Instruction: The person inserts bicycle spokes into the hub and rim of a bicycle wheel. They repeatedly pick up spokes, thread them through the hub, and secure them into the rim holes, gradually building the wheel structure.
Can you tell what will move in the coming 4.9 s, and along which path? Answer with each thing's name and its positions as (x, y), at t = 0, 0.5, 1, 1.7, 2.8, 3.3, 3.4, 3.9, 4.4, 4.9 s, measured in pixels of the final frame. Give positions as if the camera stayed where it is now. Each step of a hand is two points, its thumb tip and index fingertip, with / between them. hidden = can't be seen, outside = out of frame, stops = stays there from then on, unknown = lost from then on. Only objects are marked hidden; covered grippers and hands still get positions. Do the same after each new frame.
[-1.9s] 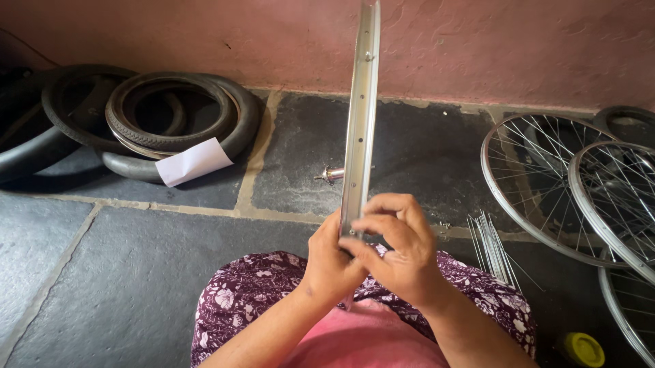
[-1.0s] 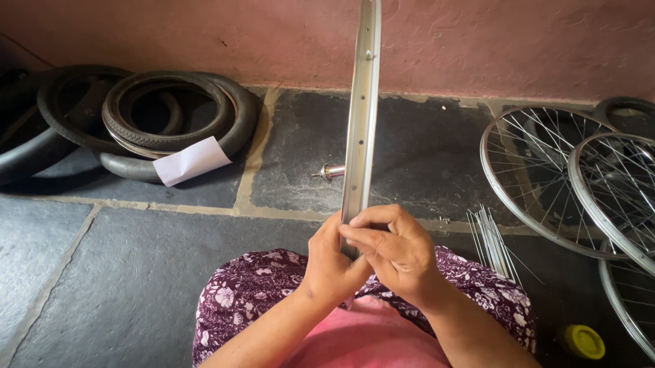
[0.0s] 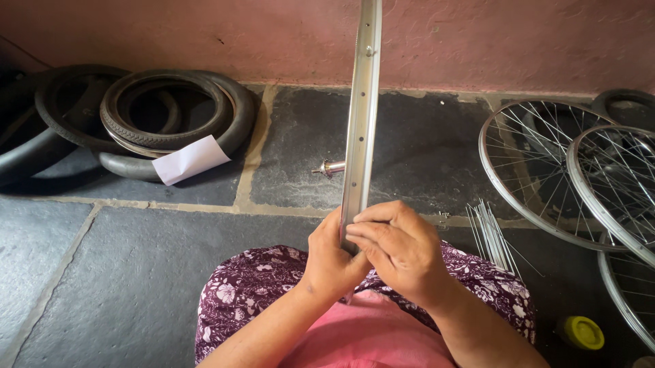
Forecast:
silver bicycle rim with hub, partly laced: (356, 159) (351, 159) (347, 165) (343, 160) (343, 126) (351, 116) (352, 118) (349, 157) stops
thin steel spoke: hidden hidden hidden (353, 189) (354, 207) (359, 176) (360, 176) (365, 179) (363, 178) hidden
left hand: (372, 237)/(364, 213) (369, 237)/(358, 216) (343, 265)/(349, 229) (342, 261)/(347, 228) (344, 145)/(343, 120) (352, 208)/(338, 196) (352, 202)/(338, 190) (360, 204)/(346, 192) (362, 218)/(347, 201) (362, 216)/(347, 200)
right hand: (354, 239)/(356, 227) (348, 238)/(344, 225) (381, 187)/(387, 173) (351, 180)/(360, 186) (349, 191)/(349, 187) (356, 194)/(352, 192) (359, 194)/(355, 193) (373, 185)/(368, 193) (358, 178)/(343, 182) (361, 180)/(351, 187)

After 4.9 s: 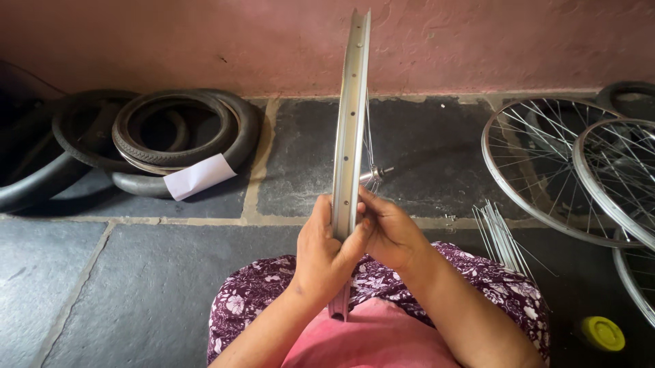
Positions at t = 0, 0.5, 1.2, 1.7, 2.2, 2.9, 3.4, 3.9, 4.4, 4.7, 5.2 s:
silver bicycle rim with hub, partly laced: (349, 166) (352, 161) (347, 162) (350, 139) (351, 133) (349, 151) (350, 163) stops
small metal spoke nipple: hidden hidden hidden hidden hidden (387, 195) (342, 219) (348, 223) (348, 222) (343, 222) (348, 226)
left hand: (366, 223)/(350, 207) (365, 226)/(354, 209) (349, 235)/(350, 193) (336, 195)/(337, 169) (346, 194)/(350, 170) (355, 217)/(356, 196) (366, 233)/(358, 209) (369, 232)/(361, 213) (367, 234)/(361, 215) (366, 233)/(360, 214) (370, 237)/(362, 220)
right hand: (365, 187)/(355, 195) (362, 189)/(352, 195) (349, 213)/(337, 214) (459, 227)/(457, 223) (447, 210)/(447, 216) (394, 201)/(393, 197) (347, 227)/(346, 217) (338, 224)/(353, 213) (340, 228)/(352, 214) (340, 227)/(345, 217) (338, 232)/(352, 217)

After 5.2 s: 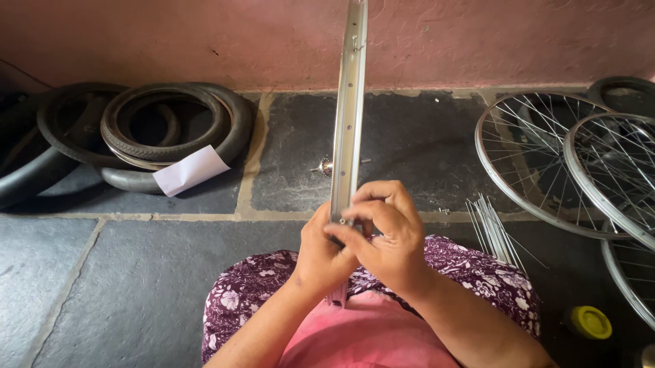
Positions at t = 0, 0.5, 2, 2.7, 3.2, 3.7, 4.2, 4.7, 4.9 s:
silver bicycle rim with hub, partly laced: (346, 158) (345, 159) (342, 160) (343, 119) (349, 150) (341, 156) stops
small metal spoke nipple: (343, 221) (333, 217) (330, 236) hidden hidden hidden hidden hidden hidden
thin steel spoke: hidden hidden (349, 185) (361, 190) (373, 184) (355, 176) hidden hidden hidden
left hand: (365, 231)/(357, 214) (361, 231)/(353, 209) (342, 253)/(345, 220) (340, 191)/(330, 174) (352, 182)/(339, 173) (353, 210)/(337, 196) (353, 215)/(338, 200) (355, 214)/(336, 205) (354, 228)/(335, 192)
right hand: (333, 227)/(348, 211) (339, 228)/(340, 212) (343, 176)/(354, 184) (359, 192)/(351, 195) (376, 192)/(373, 200) (357, 179)/(354, 186) (351, 181)/(339, 185) (347, 181)/(336, 186) (348, 186)/(334, 189)

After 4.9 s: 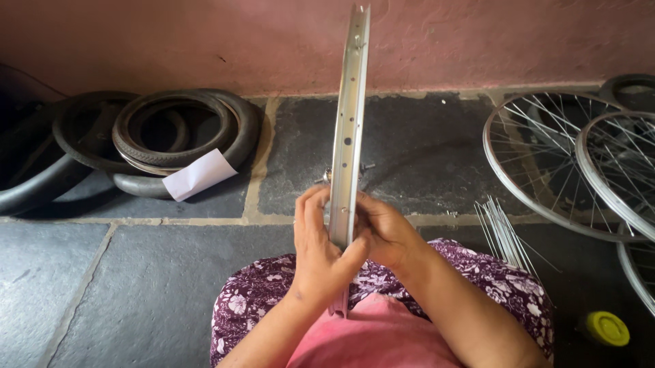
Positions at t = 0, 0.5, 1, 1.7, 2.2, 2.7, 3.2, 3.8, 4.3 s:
silver bicycle rim with hub, partly laced: (346, 164) (342, 163) (347, 135) (348, 133) (357, 162) (356, 168) (357, 170) (364, 170) (364, 174)
small metal spoke nipple: hidden hidden hidden (411, 171) (365, 212) (355, 225) (357, 231) (366, 231) (359, 229)
left hand: (360, 235)/(341, 199) (344, 235)/(345, 199) (339, 200)/(341, 171) (358, 196)/(358, 172) (371, 232)/(368, 196) (375, 241)/(370, 214) (376, 243)/(369, 217) (381, 247)/(370, 223) (383, 250)/(377, 218)
right hand: (354, 191)/(340, 194) (398, 208)/(396, 201) (451, 213)/(449, 203) (409, 170)/(413, 165) (367, 214)/(375, 204) (364, 227)/(363, 219) (356, 252)/(357, 219) (366, 239)/(372, 216) (377, 242)/(365, 228)

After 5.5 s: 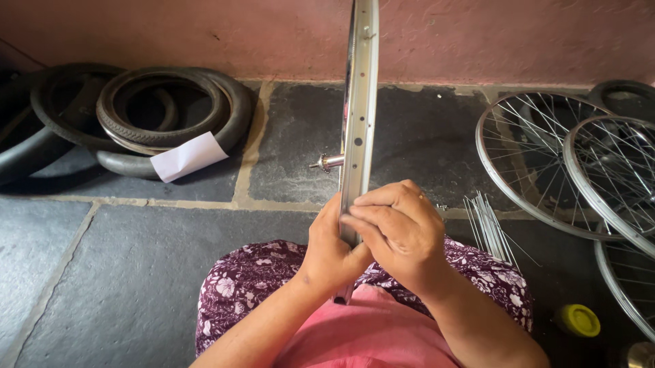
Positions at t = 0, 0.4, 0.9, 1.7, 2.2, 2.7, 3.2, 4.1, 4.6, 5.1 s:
silver bicycle rim with hub, partly laced: (356, 158) (357, 153) (353, 151) (345, 151) (341, 126) (339, 119) (340, 147) (341, 148) (339, 141) (338, 119)
small metal spoke nipple: (346, 214) (352, 214) (349, 215) (333, 224) hidden hidden hidden hidden hidden hidden
thin steel spoke: hidden hidden hidden (351, 174) (357, 191) (360, 176) (357, 175) hidden hidden (350, 137)
left hand: (371, 232)/(364, 205) (371, 231)/(363, 206) (365, 227)/(359, 207) (344, 243)/(352, 207) (330, 155)/(318, 112) (343, 190)/(334, 180) (355, 194)/(333, 181) (352, 210)/(335, 174) (330, 200)/(332, 169) (325, 181)/(322, 154)
right hand: (346, 217)/(356, 207) (344, 216)/(354, 208) (344, 224)/(353, 207) (345, 167)/(358, 178) (355, 186)/(360, 191) (362, 189)/(358, 196) (362, 170)/(359, 176) (345, 172)/(333, 177) (419, 197)/(421, 190) (436, 209)/(436, 203)

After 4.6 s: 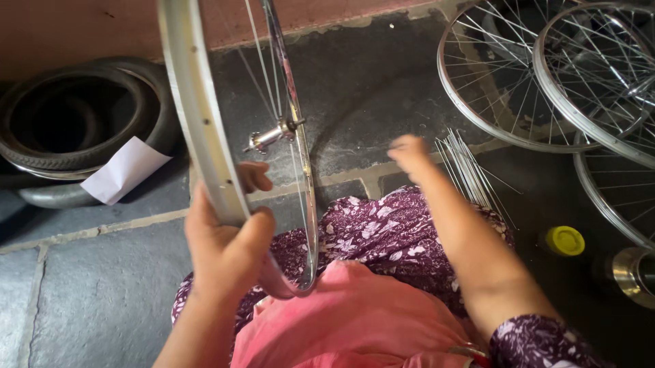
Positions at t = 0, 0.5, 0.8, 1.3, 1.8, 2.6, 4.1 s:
silver bicycle rim with hub, partly laced: (249, 138) (241, 109) (242, 105) (255, 124) (260, 150) (251, 155) (255, 155)
small metal spoke nipple: hidden hidden hidden (319, 163) (255, 229) (253, 234) (260, 233)
left hand: (259, 214)/(250, 176) (244, 194)/(231, 162) (249, 190)/(241, 157) (290, 197)/(278, 168) (302, 223)/(287, 196) (306, 225)/(289, 201) (302, 232)/(289, 202)
right hand: (387, 152)/(388, 143) (409, 157)/(408, 151) (410, 154)/(411, 148) (326, 165)/(329, 160) (277, 234)/(257, 231) (280, 248)/(254, 237) (272, 244)/(263, 229)

